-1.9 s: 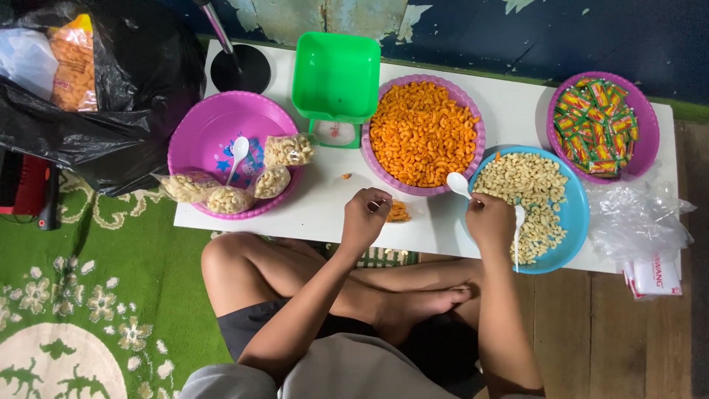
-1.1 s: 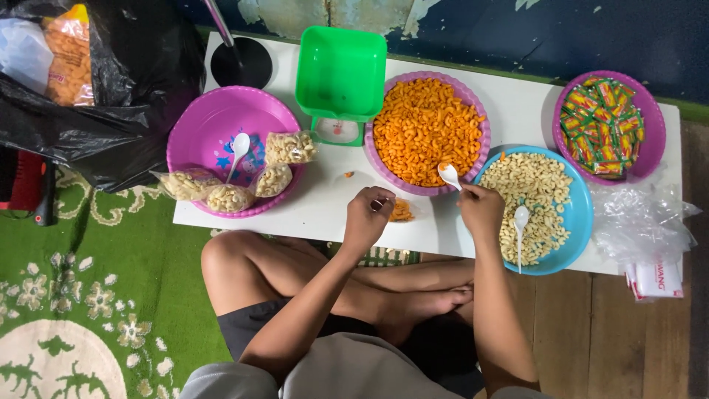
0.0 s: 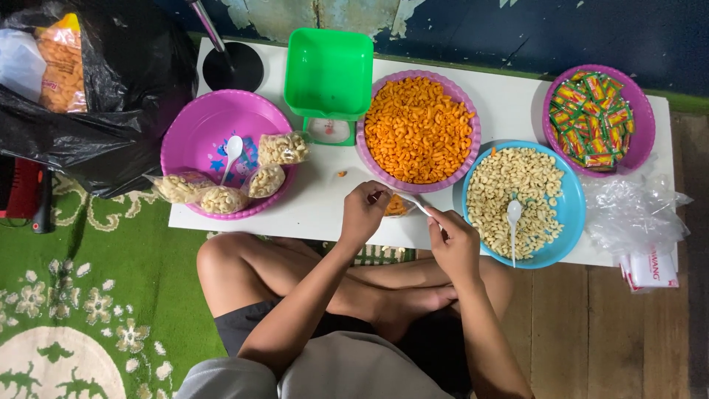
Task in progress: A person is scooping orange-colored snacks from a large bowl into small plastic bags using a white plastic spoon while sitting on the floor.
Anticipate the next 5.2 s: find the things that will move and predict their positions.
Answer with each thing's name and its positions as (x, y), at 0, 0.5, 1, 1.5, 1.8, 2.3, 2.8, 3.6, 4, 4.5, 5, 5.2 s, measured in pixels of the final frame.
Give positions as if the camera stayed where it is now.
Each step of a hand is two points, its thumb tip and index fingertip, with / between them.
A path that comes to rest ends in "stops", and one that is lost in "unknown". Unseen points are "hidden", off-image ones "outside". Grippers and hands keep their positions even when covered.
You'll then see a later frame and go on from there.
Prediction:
white plastic spoon: (419, 205) (453, 192) (443, 177) (444, 176) (435, 192) (426, 197) (445, 169) (443, 175) stops
small clear bag of orange snacks: (398, 205) (395, 205) (394, 204) (394, 204) (395, 204) (394, 204) (392, 204) (392, 206) (391, 219) (395, 249) (396, 270) (398, 284)
left hand: (386, 194)/(388, 193) (383, 195)/(387, 195) (386, 194)/(390, 193) (386, 195)/(389, 194) (385, 194)/(388, 193) (383, 193)/(386, 192) (383, 193)/(386, 193) (381, 194)/(384, 193) (388, 221)/(387, 189) (397, 230)/(403, 222) (393, 247)/(397, 241) (394, 252)/(399, 249)
right hand: (435, 218)/(425, 207) (464, 210)/(458, 199) (451, 183)/(446, 180) (453, 187)/(450, 182) (451, 207)/(444, 195) (443, 213)/(434, 204) (454, 180)/(457, 170) (404, 213)/(403, 215) (408, 222)/(404, 224) (408, 240)/(418, 218) (410, 249)/(406, 251) (411, 253)/(408, 261)

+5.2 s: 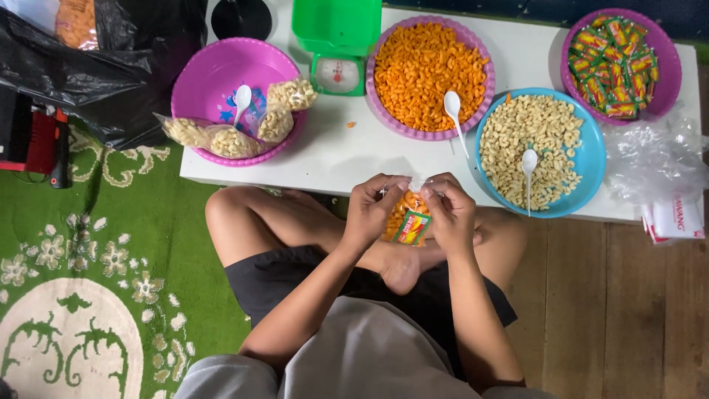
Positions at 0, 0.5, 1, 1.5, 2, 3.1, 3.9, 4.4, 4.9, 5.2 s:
left hand: (405, 182)/(411, 179) (405, 190)/(406, 188) (404, 197)/(407, 192) (406, 198)/(409, 192) (406, 201)/(410, 194) (407, 193)/(409, 191) (404, 193)/(409, 194) (397, 188)/(403, 192) stops
right hand: (423, 186)/(420, 196) (421, 195)/(417, 200) (417, 196)/(413, 198) (415, 195)/(409, 199) (432, 193)/(421, 199) (421, 203)/(421, 186) (427, 206)/(423, 206) (429, 206)/(424, 204) (419, 207)/(419, 199) (422, 205)/(425, 207)

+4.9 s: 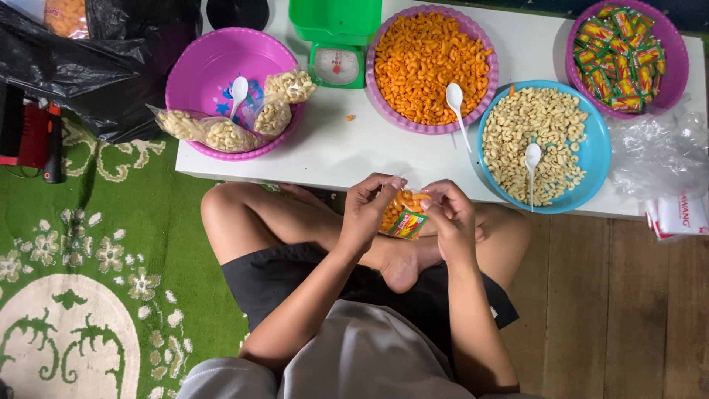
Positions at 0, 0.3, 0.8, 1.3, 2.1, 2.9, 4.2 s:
left hand: (400, 181)/(405, 183) (396, 180)/(402, 183) (398, 182)/(404, 187) (399, 180)/(405, 187) (398, 179)/(403, 190) (402, 185)/(408, 190) (409, 195)/(405, 180)
right hand: (421, 202)/(421, 193) (423, 199)/(427, 201) (426, 199)/(431, 181) (413, 193)/(413, 190) (416, 200)/(417, 195) (420, 195)/(420, 193) (412, 194)/(412, 192)

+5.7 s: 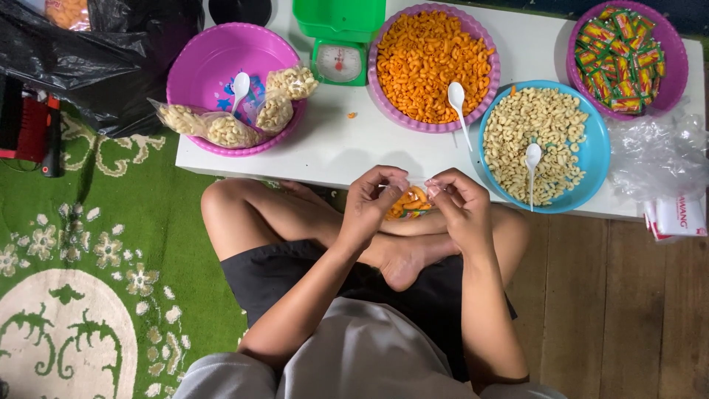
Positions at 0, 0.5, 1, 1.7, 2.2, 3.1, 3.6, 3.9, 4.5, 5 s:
small clear bag of orange snacks: (411, 203) (410, 203) (406, 202) (403, 204) (401, 192) (412, 162) (400, 154) stops
left hand: (407, 184)/(407, 174) (413, 189)/(417, 180) (407, 181)/(412, 174) (406, 181)/(410, 177) (403, 167)/(409, 160) (414, 138)/(422, 131) (391, 142)/(403, 135) (388, 140)/(398, 135) (390, 157)/(403, 143) (389, 160)/(405, 147)
right hand: (428, 189)/(426, 186) (423, 192)/(423, 184) (423, 200)/(423, 195) (414, 191)/(415, 192) (417, 184)/(417, 177) (432, 143)/(424, 144) (418, 149)/(412, 150) (417, 152)/(410, 147) (422, 140)/(417, 141) (422, 152)/(417, 145)

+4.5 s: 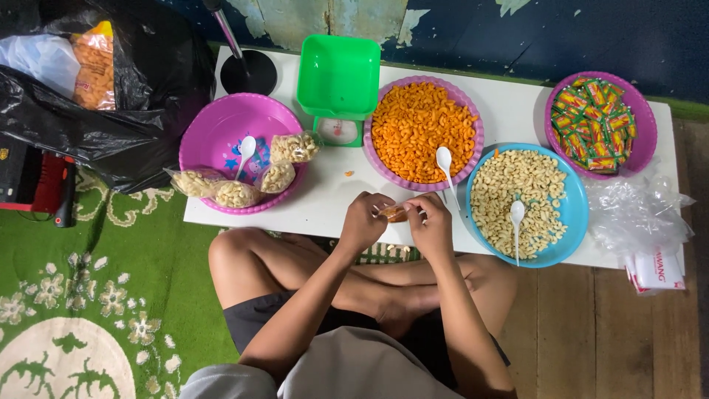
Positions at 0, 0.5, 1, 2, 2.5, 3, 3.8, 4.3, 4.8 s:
white plastic spoon: (448, 172) (448, 172) (448, 172) (448, 172) (448, 173) (473, 159) (455, 168) (445, 180) (423, 197)
left hand: (382, 217)/(394, 204) (382, 219)/(396, 207) (384, 217)/(396, 207) (386, 202)/(390, 197) (386, 198)/(390, 191) (387, 197)/(390, 189) stops
right hand: (411, 204)/(406, 205) (411, 214)/(407, 208) (416, 222)/(408, 213) (416, 194)/(424, 184) (444, 184)/(451, 183) (480, 173)/(475, 163) (458, 181)/(455, 173) (454, 199)/(448, 187) (440, 210)/(426, 196)

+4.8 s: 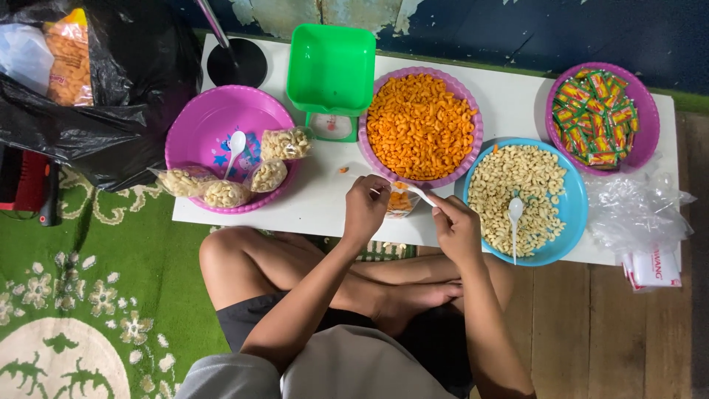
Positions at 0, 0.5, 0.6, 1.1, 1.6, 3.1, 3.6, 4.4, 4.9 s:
white plastic spoon: (422, 195) (451, 172) (450, 167) (442, 183) stops
small clear bag of orange snacks: (400, 201) (399, 201) (399, 202) (401, 208) (406, 236) (404, 293) (403, 282) stops
left hand: (385, 189)/(388, 185) (384, 191)/(387, 187) (383, 193)/(386, 188) (389, 204)/(394, 201) (409, 239)/(399, 206) (409, 277)/(409, 270) (402, 259)/(404, 263) (398, 257)/(399, 251) (407, 266)/(407, 259)
right hand: (440, 208)/(426, 194) (460, 189)/(455, 177) (458, 179)/(453, 170) (410, 231)/(412, 194) (425, 219)/(419, 221) (410, 274)/(410, 273) (418, 259)/(412, 263) (408, 258)/(410, 251) (412, 257)/(409, 259)

